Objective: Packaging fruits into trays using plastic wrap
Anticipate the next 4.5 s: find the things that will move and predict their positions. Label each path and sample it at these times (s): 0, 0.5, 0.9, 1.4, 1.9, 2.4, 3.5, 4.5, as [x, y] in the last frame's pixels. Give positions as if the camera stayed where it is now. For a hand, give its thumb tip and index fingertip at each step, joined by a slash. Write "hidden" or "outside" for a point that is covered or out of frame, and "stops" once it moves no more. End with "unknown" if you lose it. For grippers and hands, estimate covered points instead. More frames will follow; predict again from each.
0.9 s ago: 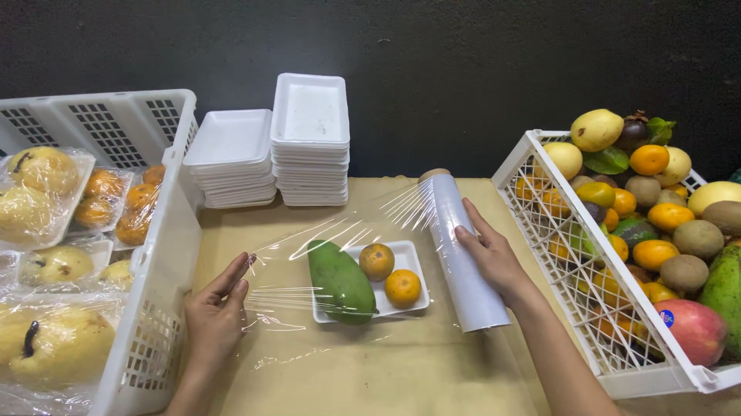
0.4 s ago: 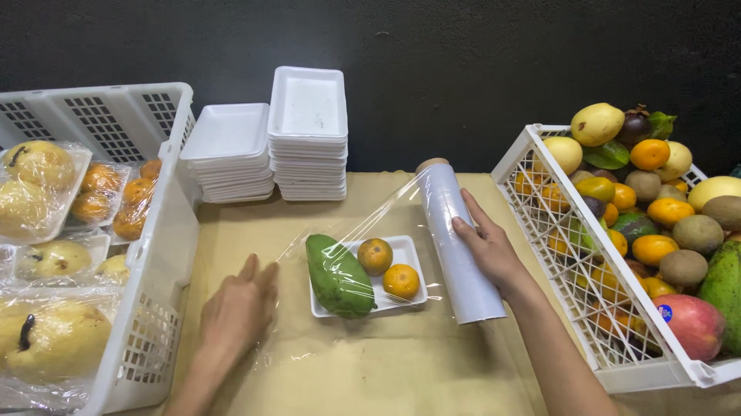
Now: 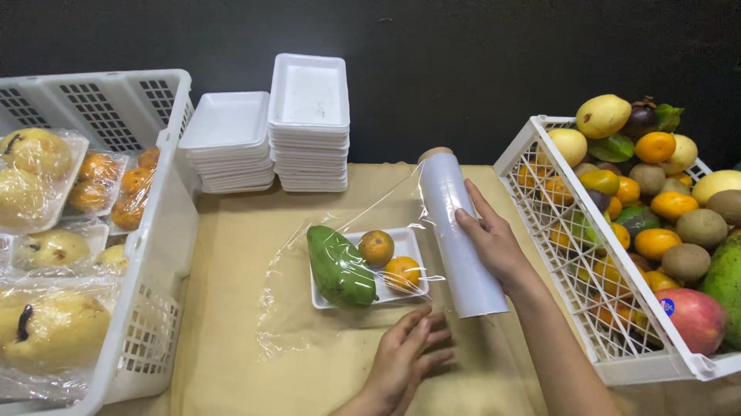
roll of clear plastic wrap: [461, 233] [463, 238] [450, 243] [451, 233] [464, 230] [464, 232] [481, 247] [484, 246]
left hand: [426, 323]/[429, 311] [436, 312]/[439, 315] [434, 320]/[438, 328] [455, 342]/[447, 333] [430, 347]/[433, 348] [295, 268]/[283, 282] [217, 259]/[215, 265] [348, 256]/[308, 228]
right hand: [460, 212]/[468, 182] [462, 214]/[469, 185] [451, 216]/[458, 188] [453, 210]/[466, 181] [467, 208]/[480, 177] [470, 211]/[477, 182] [471, 227]/[486, 199] [421, 245]/[425, 217]

